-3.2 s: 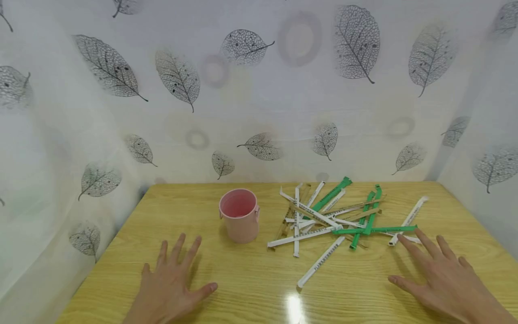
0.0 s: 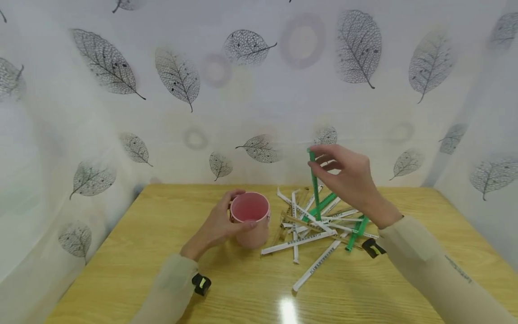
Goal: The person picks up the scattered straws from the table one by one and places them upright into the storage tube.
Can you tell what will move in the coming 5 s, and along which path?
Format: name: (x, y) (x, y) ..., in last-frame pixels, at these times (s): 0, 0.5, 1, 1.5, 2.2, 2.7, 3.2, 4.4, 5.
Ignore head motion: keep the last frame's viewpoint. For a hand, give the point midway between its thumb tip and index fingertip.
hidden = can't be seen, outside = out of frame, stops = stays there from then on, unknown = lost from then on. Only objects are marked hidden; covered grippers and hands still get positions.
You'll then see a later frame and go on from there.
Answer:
green wrapped straw: (316, 185) (284, 167) (274, 182) (275, 197) (277, 196) (263, 196) stops
white wrapped straw: (342, 215) (342, 215) (342, 215) (342, 215) (342, 215) (342, 215) (351, 222) (320, 201) (288, 173)
right hand: (311, 159) (287, 138) (270, 155) (267, 177) (278, 181) (307, 217) (316, 228) (309, 174) (292, 142)

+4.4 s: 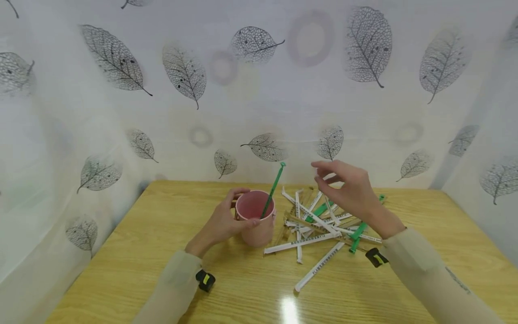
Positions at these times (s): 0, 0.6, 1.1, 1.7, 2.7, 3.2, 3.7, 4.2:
white wrapped straw: (327, 201) (294, 171) (273, 183) (272, 192) (258, 189) stops
white wrapped straw: (301, 243) (301, 243) (301, 243) (301, 243) (301, 243) (300, 243) (304, 242) (311, 207)
right hand: (315, 174) (299, 140) (281, 146) (270, 174) (282, 202) (276, 249) (276, 239) (294, 192)

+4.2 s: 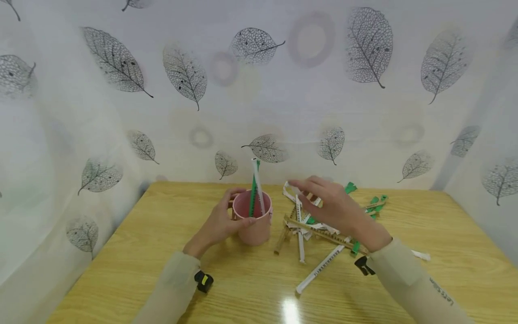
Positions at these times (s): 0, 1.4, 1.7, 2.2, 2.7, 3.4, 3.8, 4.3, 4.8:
white wrapped straw: (312, 208) (273, 174) (270, 184) (269, 192) (268, 193) (261, 192) stops
brown wrapped straw: (317, 232) (317, 232) (317, 232) (317, 232) (317, 232) (317, 232) (317, 232) (318, 223) (317, 204)
right hand: (295, 193) (276, 149) (271, 162) (267, 175) (270, 178) (287, 210) (291, 221) (294, 209) (300, 180)

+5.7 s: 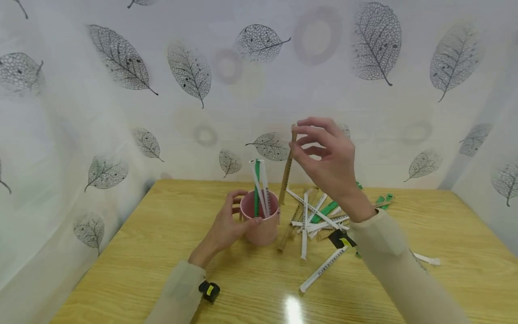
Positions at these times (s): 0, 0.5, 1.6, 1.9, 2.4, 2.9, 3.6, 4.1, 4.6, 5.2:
brown wrapped straw: (287, 167) (275, 174) (266, 189) stops
white wrapped straw: (326, 265) (326, 265) (326, 265) (326, 265) (328, 263) (328, 263) (319, 226) (307, 205) (304, 180) (276, 168)
right hand: (292, 140) (274, 152) (279, 177) (294, 217) (311, 281) (317, 281) (299, 216) (308, 191) (302, 161) (281, 147)

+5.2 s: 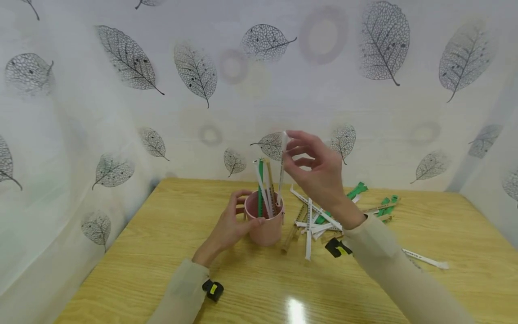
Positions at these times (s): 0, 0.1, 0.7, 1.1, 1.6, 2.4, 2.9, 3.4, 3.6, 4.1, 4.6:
white wrapped straw: (282, 168) (281, 172) (279, 189) (280, 194) (275, 189) stops
white wrapped straw: (309, 227) (309, 227) (309, 227) (309, 227) (309, 227) (309, 226) (312, 225) (311, 223) (311, 214) (312, 200) (301, 169)
right hand: (286, 147) (283, 152) (278, 173) (279, 180) (288, 180) (307, 244) (312, 255) (303, 247) (304, 229) (310, 179) (305, 145)

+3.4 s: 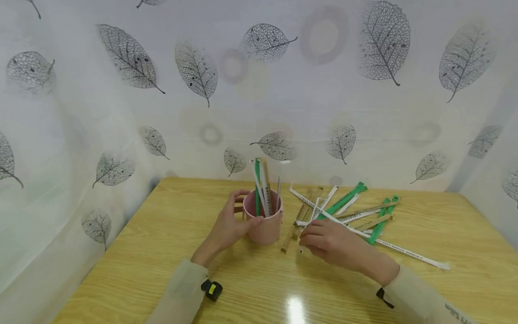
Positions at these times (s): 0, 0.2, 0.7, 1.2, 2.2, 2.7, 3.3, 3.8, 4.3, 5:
white wrapped straw: (311, 222) (311, 214) (311, 199) (301, 168) (280, 188) (281, 192) (271, 190) stops
white wrapped straw: (318, 209) (318, 209) (318, 209) (318, 209) (318, 209) (318, 209) (318, 209) (318, 209) (309, 219) (317, 208)
right hand: (302, 246) (303, 228) (310, 178) (305, 144) (280, 170) (279, 178) (297, 202) (324, 236) (322, 245) (319, 210)

